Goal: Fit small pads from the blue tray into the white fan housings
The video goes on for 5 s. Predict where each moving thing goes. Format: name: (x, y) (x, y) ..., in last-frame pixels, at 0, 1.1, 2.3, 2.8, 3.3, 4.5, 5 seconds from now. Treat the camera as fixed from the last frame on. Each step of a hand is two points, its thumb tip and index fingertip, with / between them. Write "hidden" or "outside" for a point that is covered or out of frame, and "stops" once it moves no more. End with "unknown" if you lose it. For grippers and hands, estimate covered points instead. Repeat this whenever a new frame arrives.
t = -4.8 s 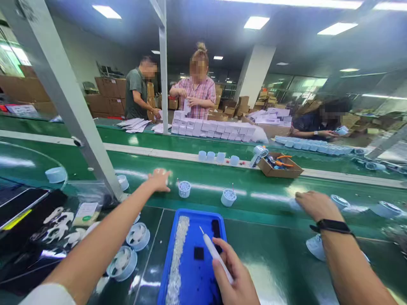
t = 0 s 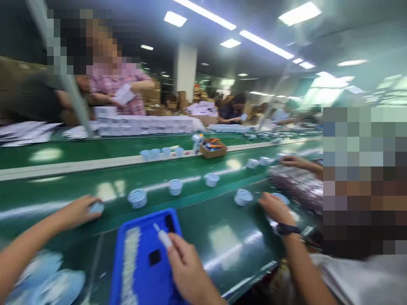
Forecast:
white pen-shaped pick-up tool: hidden (142, 265) (145, 272) (121, 300) (164, 280) hidden hidden

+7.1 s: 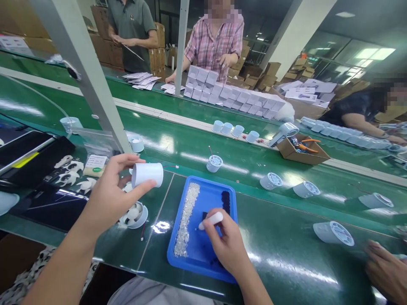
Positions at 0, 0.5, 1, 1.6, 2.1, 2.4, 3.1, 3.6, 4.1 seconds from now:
white pen-shaped pick-up tool: (211, 220) (232, 215) (234, 218) (229, 241) (221, 247) (223, 228) (235, 231) (234, 237) (234, 234)
white round fan housing: (148, 175) (144, 180) (148, 185) (155, 186) (155, 187) (163, 189) (182, 206) stops
left hand: (155, 179)/(139, 162) (141, 175)/(136, 173) (145, 177)/(143, 176) (148, 177)/(154, 173) (152, 177)/(158, 172) (157, 180)/(163, 176) (181, 195)/(181, 202) stops
right hand: (206, 217)/(206, 222) (227, 211)/(228, 214) (227, 214)/(231, 216) (222, 235)/(224, 240) (212, 245)/(214, 248) (212, 225)/(213, 226) (233, 230)/(233, 223) (230, 237)/(230, 228) (229, 235)/(229, 226)

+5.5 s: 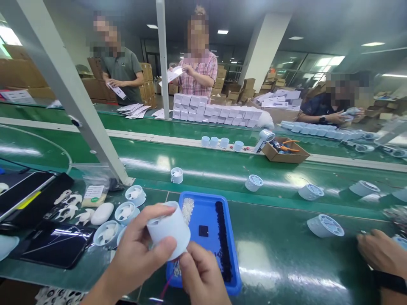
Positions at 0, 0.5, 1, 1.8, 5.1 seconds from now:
white pen-shaped pick-up tool: hidden (228, 214) (224, 221) (229, 238) hidden
white round fan housing: (169, 231) (210, 176) (253, 185) stops
white round fan housing: (177, 175) (177, 175) (184, 169) (150, 201) (181, 224)
left hand: (172, 233)/(170, 215) (205, 188)/(212, 176) (185, 176)/(188, 164) (151, 201)/(143, 187) unknown
right hand: (183, 249)/(176, 266) (231, 220)/(222, 219) (222, 218)/(219, 222) (226, 234)/(223, 238) (365, 223)/(368, 228)

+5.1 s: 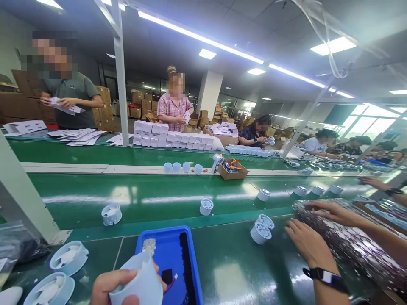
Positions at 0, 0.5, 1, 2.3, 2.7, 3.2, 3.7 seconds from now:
white pen-shaped pick-up tool: hidden hidden (190, 265) (166, 284) (175, 287) (194, 289) (194, 298)
white round fan housing: (139, 284) (84, 280) (150, 235) (192, 216) stops
white round fan housing: (111, 213) (111, 213) (111, 213) (91, 261) (82, 283) (68, 289) (71, 287)

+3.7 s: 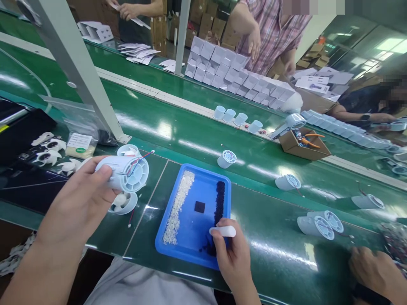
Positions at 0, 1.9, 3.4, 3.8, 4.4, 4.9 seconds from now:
white pen-shaped pick-up tool: (223, 231) hidden (228, 233) (220, 234) (217, 222) (214, 230)
white round fan housing: (124, 174) (186, 204) (214, 149) stops
white round fan housing: (123, 202) (123, 202) (121, 187) (121, 167) (166, 187) (165, 192)
left hand: (115, 162)/(118, 158) (187, 206)/(188, 182) (125, 189)/(121, 185) (107, 160)/(107, 155) (160, 173)/(164, 175) (161, 183)/(161, 186)
right hand: (217, 227)/(216, 227) (193, 220)/(175, 233) (225, 227)/(224, 231) (216, 229)/(215, 233) (219, 229)/(222, 219) (215, 234)/(216, 227)

